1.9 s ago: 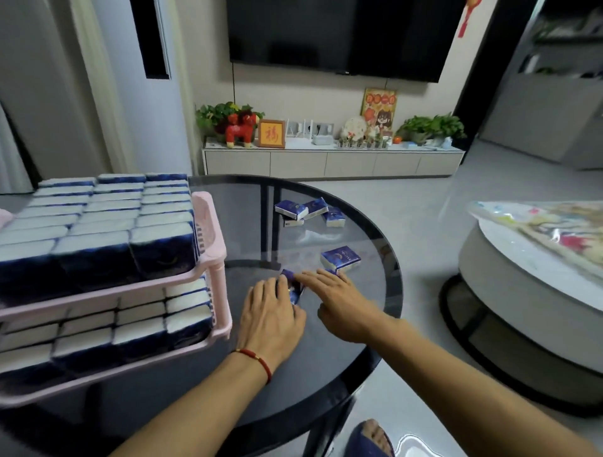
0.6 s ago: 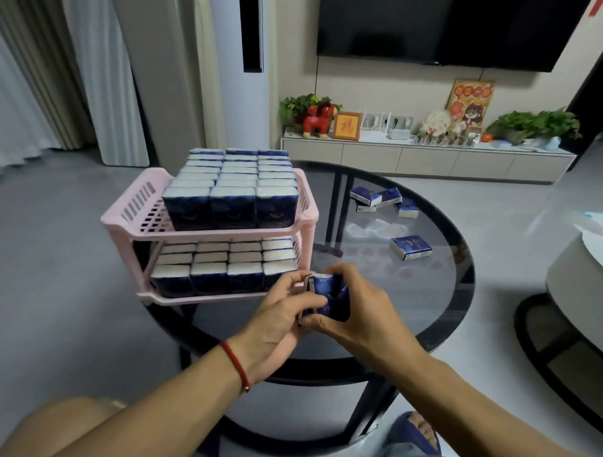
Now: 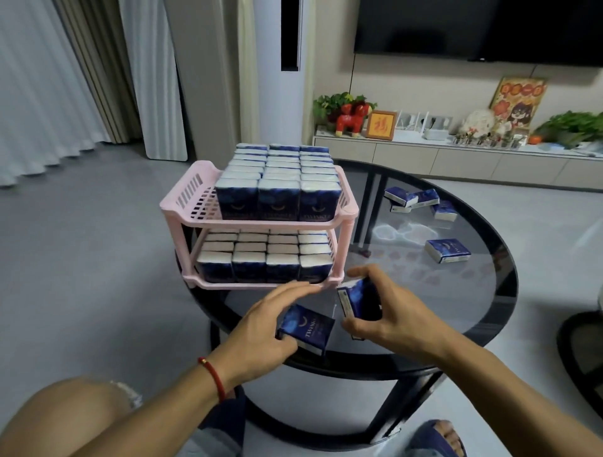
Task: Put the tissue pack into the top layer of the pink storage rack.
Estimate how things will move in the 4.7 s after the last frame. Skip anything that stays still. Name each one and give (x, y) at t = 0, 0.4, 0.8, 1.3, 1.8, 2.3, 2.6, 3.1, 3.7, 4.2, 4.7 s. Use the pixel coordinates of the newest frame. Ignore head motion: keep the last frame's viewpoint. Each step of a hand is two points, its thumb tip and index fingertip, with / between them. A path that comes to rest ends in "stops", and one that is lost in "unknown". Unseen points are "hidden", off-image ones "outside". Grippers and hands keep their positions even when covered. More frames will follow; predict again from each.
blue and white tissue pack: (306, 329) (288, 311) (248, 265) (182, 105) (225, 152) (224, 148) stops
blue and white tissue pack: (359, 301) (305, 311) (263, 291) (188, 135) (221, 169) (220, 164) (220, 157) stops
blue and white tissue pack: (448, 250) (448, 250) (448, 250) (448, 250) (448, 250) (448, 250) (448, 250) (443, 247) (408, 259) (413, 263) (414, 278)
blue and white tissue pack: (445, 211) (445, 211) (445, 211) (445, 211) (445, 211) (445, 211) (445, 211) (445, 211) (445, 211) (445, 211) (452, 253)
left hand: (287, 339)/(319, 288) (288, 325)/(293, 279) (264, 297)/(264, 241) (183, 136)/(195, 95) (222, 178)/(238, 149) (227, 178)/(239, 143) (226, 183)/(236, 130) (298, 219)/(329, 208) (406, 257)/(411, 260) (406, 252)/(404, 252) (415, 279)/(409, 255)
right hand: (343, 322)/(346, 276) (286, 337)/(298, 278) (261, 318)/(276, 245) (296, 259)/(287, 235) (306, 267)/(296, 248) (340, 270)/(326, 258) (343, 273)/(330, 264) (436, 261)/(447, 241) (410, 269)/(414, 252) (433, 219)/(449, 205) (445, 264)/(458, 256)

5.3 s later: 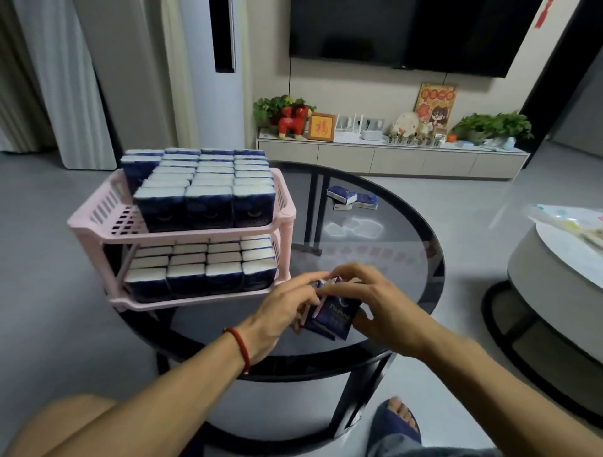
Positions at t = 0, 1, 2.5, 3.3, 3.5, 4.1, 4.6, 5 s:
blue and white tissue pack: (316, 318) (246, 284) (141, 164) stops
blue and white tissue pack: (335, 312) (246, 307) (137, 183) (135, 176) stops
blue and white tissue pack: (341, 194) (341, 194) (341, 194) (341, 194) (341, 194) (339, 194) (344, 248) (337, 256)
left hand: (321, 298)/(336, 275) (246, 318)/(253, 264) (149, 201)/(155, 148) (165, 214)/(188, 200) (332, 309)/(352, 290) (348, 279)/(345, 260) (342, 255)/(323, 223) (332, 257)/(333, 244)
right hand: (345, 311)/(317, 287) (267, 320)/(263, 270) (266, 307)/(249, 306) (325, 265)/(316, 258) (351, 263)/(353, 247) (348, 206)/(343, 186) (348, 247)/(343, 245) (338, 214)/(342, 195)

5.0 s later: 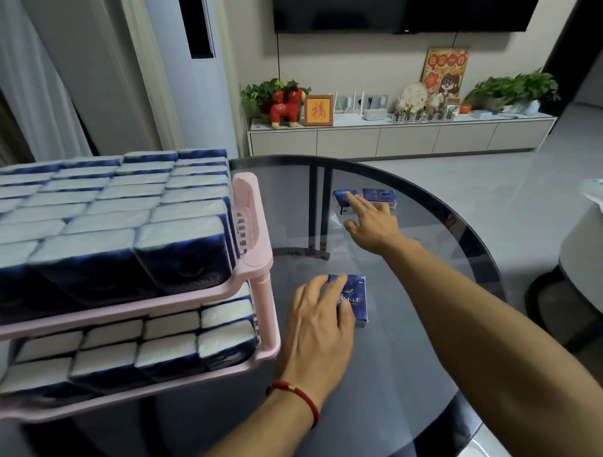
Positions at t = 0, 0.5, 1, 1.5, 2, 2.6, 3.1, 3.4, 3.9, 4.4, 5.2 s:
blue and white tissue pack: (350, 299) (360, 315) (345, 404) (252, 434) outside outside outside outside stops
blue and white tissue pack: (345, 200) (373, 258) (394, 357) (266, 452) outside outside outside outside stops
blue and white tissue pack: (380, 197) (380, 197) (380, 197) (380, 197) (380, 197) (380, 197) (380, 197) (380, 197) (380, 197) (380, 197) (364, 368)
left hand: (343, 298)/(343, 271) (366, 317)/(350, 284) (367, 400)/(345, 348) (269, 455)/(268, 366) outside/(162, 444) outside outside outside (303, 414)/(332, 384) (348, 375)/(351, 341) (319, 376)/(313, 337)
right hand: (346, 221)/(348, 194) (373, 268)/(391, 271) (372, 381)/(383, 287) outside/(264, 358) outside/(192, 397) outside/(169, 445) outside/(180, 448) (220, 441)/(194, 442) (368, 298)/(367, 271) (360, 216)/(376, 188) (367, 403)/(369, 350)

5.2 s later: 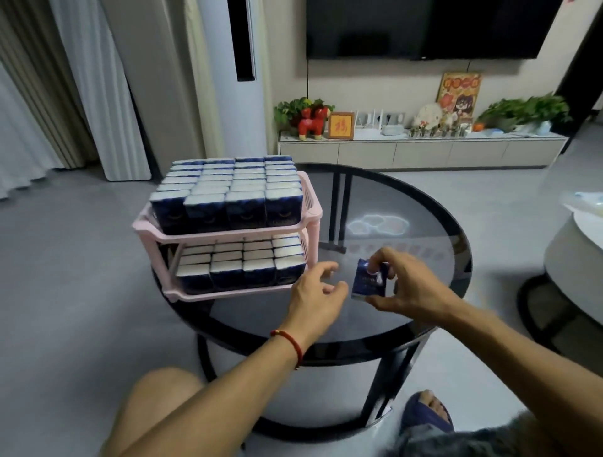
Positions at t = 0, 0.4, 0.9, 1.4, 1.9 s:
blue and white tissue pack: (369, 280) (238, 273) (167, 206) (178, 216) (186, 213)
left hand: (344, 281)/(341, 263) (223, 283)/(238, 241) (157, 205)/(162, 181) (169, 220)/(176, 198) (213, 216)/(194, 170)
right hand: (370, 303)/(373, 273) (288, 295)/(276, 256) (275, 253)/(261, 212) (257, 229)/(250, 190) (254, 213)/(260, 181)

